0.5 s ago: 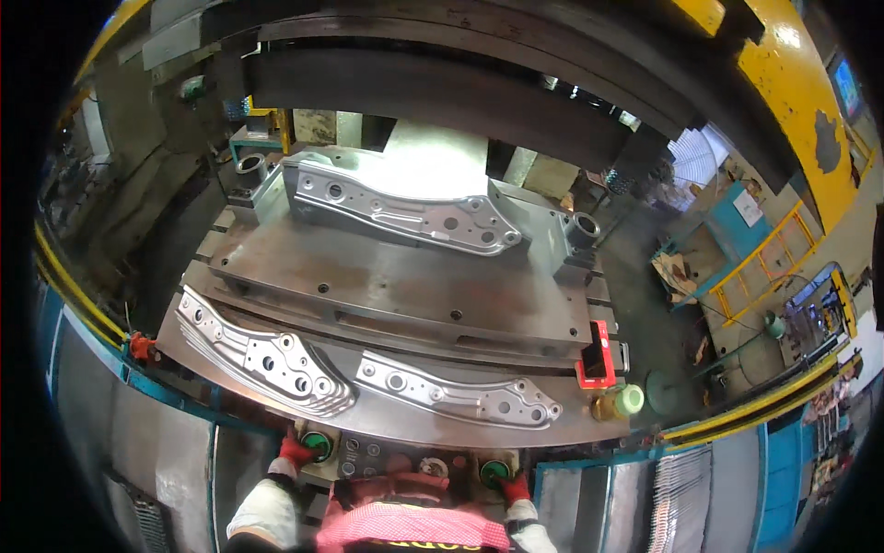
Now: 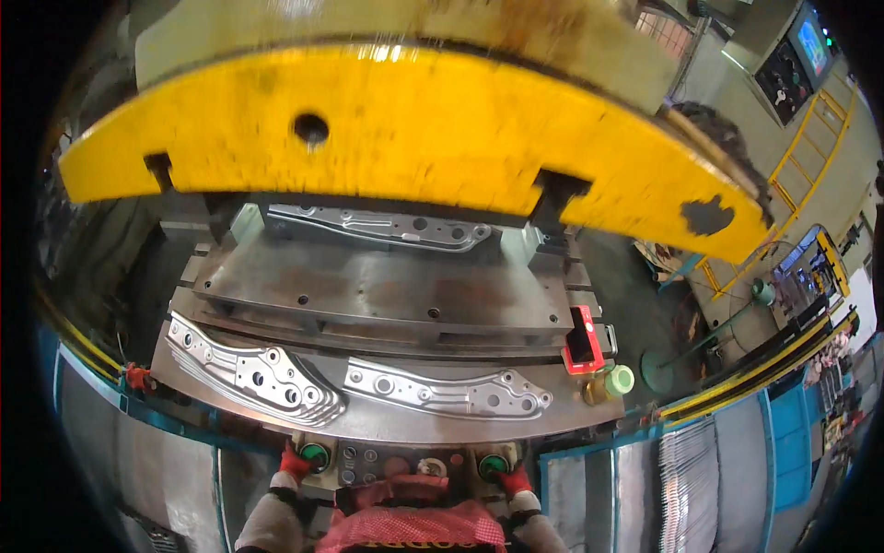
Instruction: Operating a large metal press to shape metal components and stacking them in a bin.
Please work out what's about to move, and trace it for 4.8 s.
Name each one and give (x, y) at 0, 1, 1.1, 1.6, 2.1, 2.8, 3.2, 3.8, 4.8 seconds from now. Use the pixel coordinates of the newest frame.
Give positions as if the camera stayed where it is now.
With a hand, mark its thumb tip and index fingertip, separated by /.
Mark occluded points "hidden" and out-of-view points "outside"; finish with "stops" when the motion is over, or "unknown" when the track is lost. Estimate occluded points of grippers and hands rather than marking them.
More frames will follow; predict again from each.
stamped silver metal bracket: (384, 227) (384, 227) (384, 227) (332, 257) (256, 372) (252, 370) (236, 370) (218, 382) (225, 361)
stamped silver metal bracket: (445, 393) (445, 393) (445, 393) (437, 396) (440, 371) (376, 218) stops
left hand: (321, 463)/(286, 438) (305, 306)/(294, 264) (364, 262)/(367, 218) (317, 238)/(330, 225) (231, 362)/(239, 347) (234, 383)/(217, 350) (219, 384)/(185, 360) (211, 378)/(219, 380) (247, 439)/(225, 432)
right hand: (488, 473)/(519, 460) (459, 430)/(460, 374) (457, 428)/(452, 373) (454, 428)/(452, 375) (466, 411)/(468, 353) (373, 247)/(366, 199) (377, 259)/(370, 205) (321, 391)/(313, 353) (475, 417)/(500, 385)

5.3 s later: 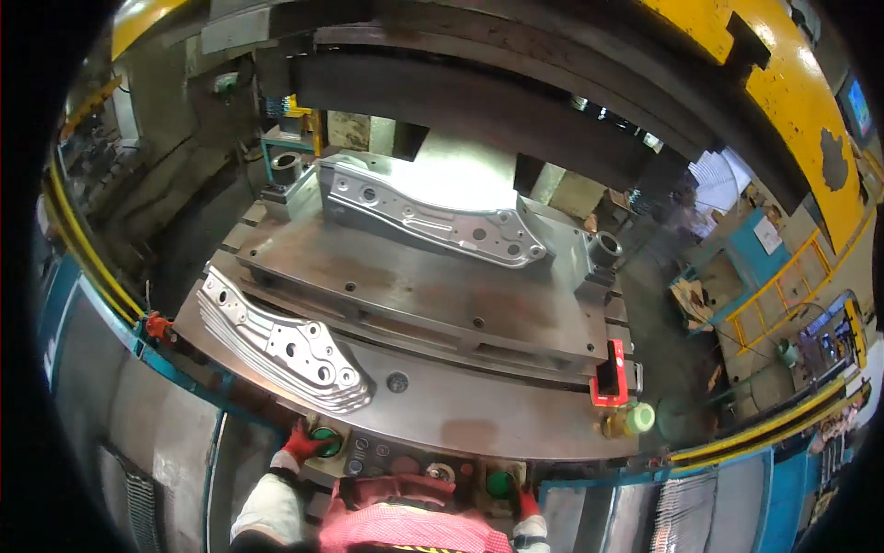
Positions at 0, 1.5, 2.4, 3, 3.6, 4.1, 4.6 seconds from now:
stamped silver metal bracket: (434, 221) (434, 221) (445, 220) (294, 296) (293, 333) (299, 324) (294, 343)
stack of stamped metal brackets: (268, 354) (268, 354) (268, 354) (268, 354) (268, 354) (255, 341) (250, 368)
left hand: (336, 440)/(305, 413) (335, 444)/(303, 411) (456, 220)/(464, 196) (278, 275)/(298, 266) (289, 330)/(272, 293) (293, 341)/(261, 358) (319, 394)/(300, 388)
right hand: (521, 486)/(537, 480) (502, 486)/(529, 478) (483, 417)/(514, 393) (490, 418)/(517, 394) (469, 406)/(494, 381) (408, 375)/(405, 374) (370, 415)/(365, 401)

